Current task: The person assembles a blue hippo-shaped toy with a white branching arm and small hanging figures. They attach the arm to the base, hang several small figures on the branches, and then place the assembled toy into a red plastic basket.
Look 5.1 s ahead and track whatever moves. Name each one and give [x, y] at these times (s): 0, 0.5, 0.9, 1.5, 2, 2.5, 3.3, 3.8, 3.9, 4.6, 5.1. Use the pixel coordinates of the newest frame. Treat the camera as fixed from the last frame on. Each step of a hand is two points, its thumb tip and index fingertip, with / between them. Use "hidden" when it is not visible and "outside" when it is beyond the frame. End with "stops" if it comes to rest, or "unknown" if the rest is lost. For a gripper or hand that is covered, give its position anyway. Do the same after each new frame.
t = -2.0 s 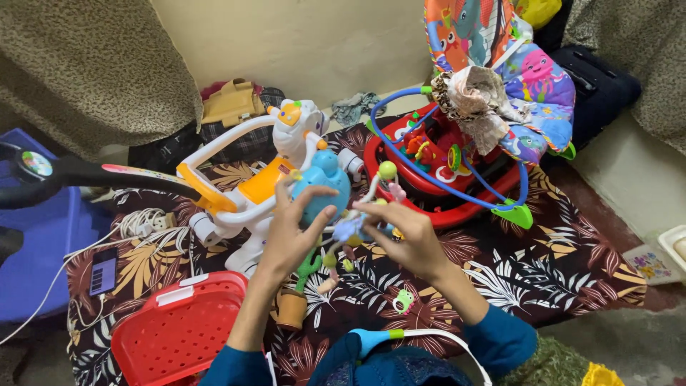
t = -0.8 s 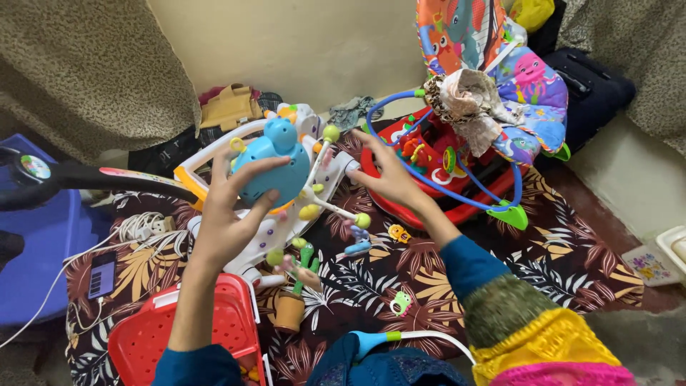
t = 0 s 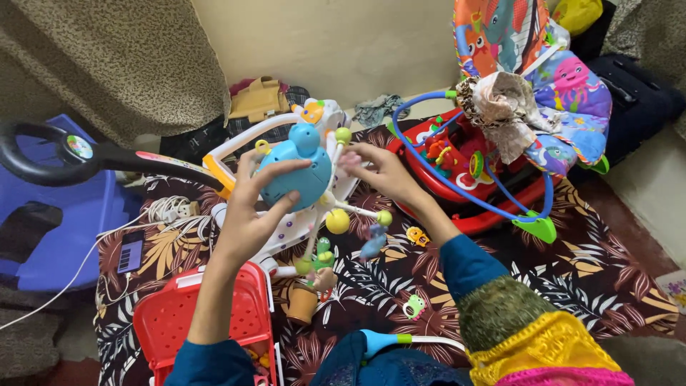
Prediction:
blue hippo crib mobile with white branches: [300, 177] [288, 177] [316, 179] [328, 181] [337, 186] [340, 181] [316, 222] [317, 242] [318, 237] [312, 231] [323, 188]
light green ring rattle figure: [414, 307] [414, 307] [414, 307] [414, 307] [414, 307] [414, 307] [414, 307] [397, 302] [397, 304] [384, 270] [375, 233]
left hand: [298, 197]/[304, 165] [289, 190]/[290, 173] [320, 201]/[330, 180] [349, 203]/[337, 179] [341, 198]/[342, 190] [343, 197]/[346, 194] [314, 228]/[315, 233] [318, 249]/[319, 253] [319, 245]/[319, 250] [308, 236]/[308, 241] [321, 196]/[323, 200]
right hand: [350, 170]/[345, 151] [372, 188]/[375, 179] [356, 194]/[355, 177] [347, 202]/[349, 188] [355, 200]/[356, 186] [351, 210]/[355, 199] [412, 282]/[412, 270] [392, 307]/[402, 290] [395, 309]/[402, 292] [381, 266]/[373, 261] [360, 220]/[358, 215]

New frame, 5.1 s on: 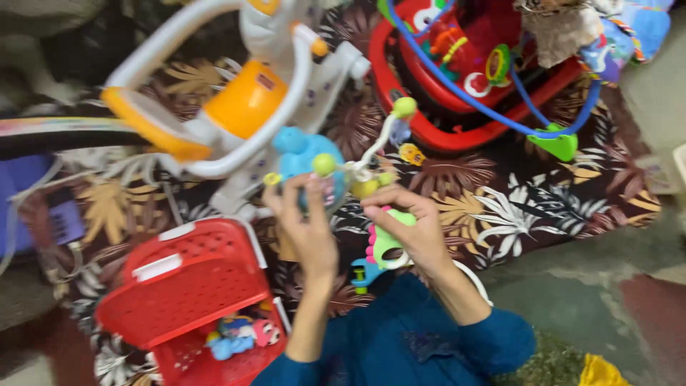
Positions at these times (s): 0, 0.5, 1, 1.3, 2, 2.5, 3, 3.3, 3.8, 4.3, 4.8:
blue hippo crib mobile with white branches: [313, 167] [351, 191] [371, 215] [397, 216] [398, 203] [381, 203] [367, 203] [360, 195] [362, 195] [362, 195] [367, 202]
light green ring rattle figure: [391, 238] [413, 273] [414, 305] [435, 306] [434, 310] [425, 303] [416, 291] [399, 287] [412, 264] [411, 272] [422, 275]
left hand: [311, 184]/[314, 183] [348, 217]/[360, 210] [372, 238]/[378, 226] [405, 245]/[401, 225] [406, 230]/[405, 216] [388, 228]/[392, 213] [371, 219]/[377, 210] [364, 219]/[370, 210] [364, 213]/[373, 208] [366, 217]/[370, 208] [369, 226]/[376, 211]
right hand: [368, 214]/[364, 204] [385, 237]/[396, 223] [425, 271]/[425, 253] [431, 263]/[459, 242] [432, 257]/[479, 267] [425, 248]/[480, 252] [418, 245]/[465, 257] [407, 241]/[447, 223] [413, 241]/[435, 216] [401, 247]/[432, 218] [382, 248]/[461, 187]

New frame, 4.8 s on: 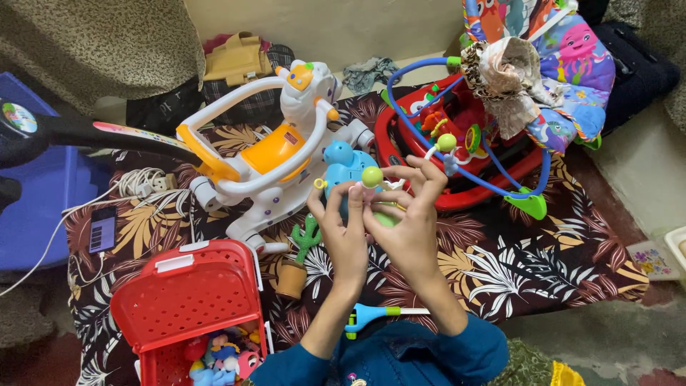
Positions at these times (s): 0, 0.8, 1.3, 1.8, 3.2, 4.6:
blue hippo crib mobile with white branches: [352, 174] [342, 168] [331, 170] [331, 181] [307, 191] [319, 164]
light green ring rattle figure: [385, 219] [356, 228] [348, 216] [375, 206] [342, 201] [355, 289]
yellow lion rattle figure: hidden hidden [413, 197] hidden [389, 213] [390, 229]
left hand: [352, 191]/[359, 189] [339, 181]/[345, 183] [322, 188]/[333, 182] [337, 200]/[333, 184] [313, 202]/[308, 192] [323, 189]/[340, 180]
right hand: [360, 204]/[408, 161] [368, 219]/[404, 171] [443, 206]/[451, 195] [384, 169]/[386, 149] [388, 205]/[388, 199] [369, 214]/[371, 207]

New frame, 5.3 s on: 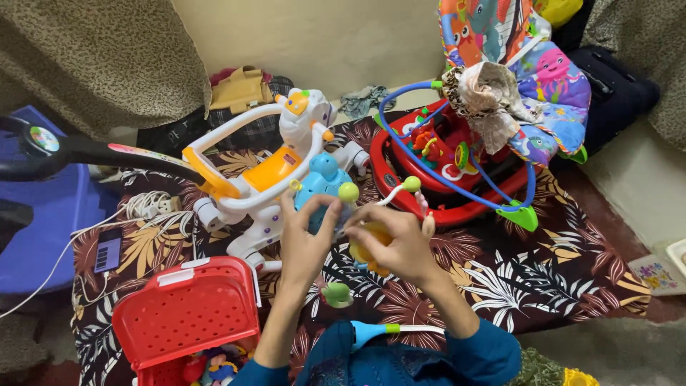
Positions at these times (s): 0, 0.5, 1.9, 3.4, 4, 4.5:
blue hippo crib mobile with white branches: [326, 188] [323, 178] [333, 165] [304, 145] [301, 155] [297, 152]
light green ring rattle figure: [337, 294] hidden hidden [276, 264] [371, 265] [303, 260]
yellow lion rattle figure: [370, 247] [369, 246] [370, 246] [385, 233] [374, 240] [365, 247]
left hand: [338, 204]/[335, 204] [333, 187]/[332, 189] [345, 182]/[346, 186] [306, 177]/[327, 145] [306, 174]/[281, 122] [303, 173]/[284, 119]
right hand: [353, 230]/[354, 221] [353, 219]/[355, 209] [357, 206]/[373, 187] [411, 193]/[435, 171] [345, 185]/[337, 174] [338, 195]/[323, 179]

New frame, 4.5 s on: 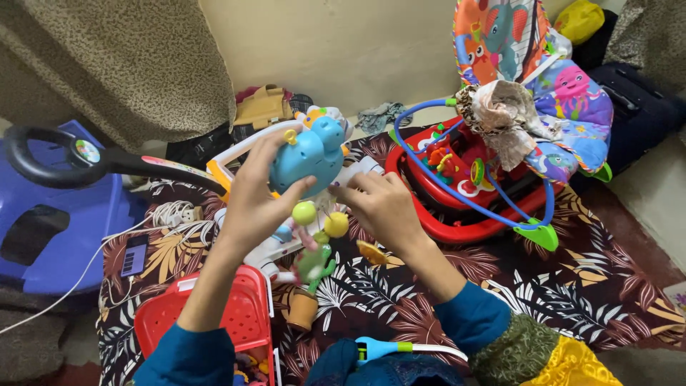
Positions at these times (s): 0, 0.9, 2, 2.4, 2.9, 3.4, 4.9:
blue hippo crib mobile with white branches: [308, 163] [304, 163] [333, 177] [342, 169] [348, 168] [347, 177] [367, 191]
light green ring rattle figure: [311, 264] [392, 277] [369, 223] [411, 210] [385, 229] hidden [321, 267]
yellow lion rattle figure: [372, 253] hidden [311, 220] hidden hidden hidden hidden
left hand: [313, 181]/[295, 132] [296, 190]/[297, 122] [335, 191]/[275, 115] [339, 208]/[334, 202] [331, 204]/[333, 202] [330, 206]/[330, 207] [333, 219]/[331, 219]
right hand: [347, 204]/[332, 189] [359, 181]/[342, 172] [342, 204]/[317, 140] [344, 196]/[341, 141] [339, 183]/[356, 141] [338, 191]/[363, 156] [377, 181]/[367, 195]

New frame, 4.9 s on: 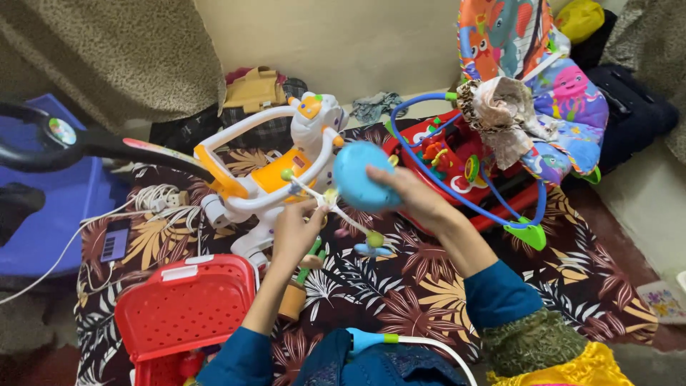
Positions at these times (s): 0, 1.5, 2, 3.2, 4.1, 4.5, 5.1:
blue hippo crib mobile with white branches: [361, 180] [261, 241] [243, 262] [238, 275] [244, 274] [239, 276] [237, 277]
light green ring rattle figure: [312, 253] hidden hidden [190, 312] [190, 279] [194, 308] [190, 298]
yellow lion rattle figure: hidden [201, 246] [195, 263] [181, 250] [198, 242] [202, 247] [201, 247]
red plastic lidded basket: [184, 320] [178, 343] [182, 341] [201, 336] [204, 333] [205, 334] [192, 335]
left hand: [326, 207]/[324, 207] [184, 283]/[175, 266] outside/[195, 367] [209, 263]/[203, 251] [216, 253]/[216, 256] [218, 253]/[218, 255] [205, 262]/[210, 261]
right hand: [373, 171]/[361, 184] [260, 240]/[274, 232] [239, 264]/[255, 257] [232, 277]/[245, 272] [241, 276]/[247, 282] [232, 276]/[246, 278] [233, 280]/[247, 281]

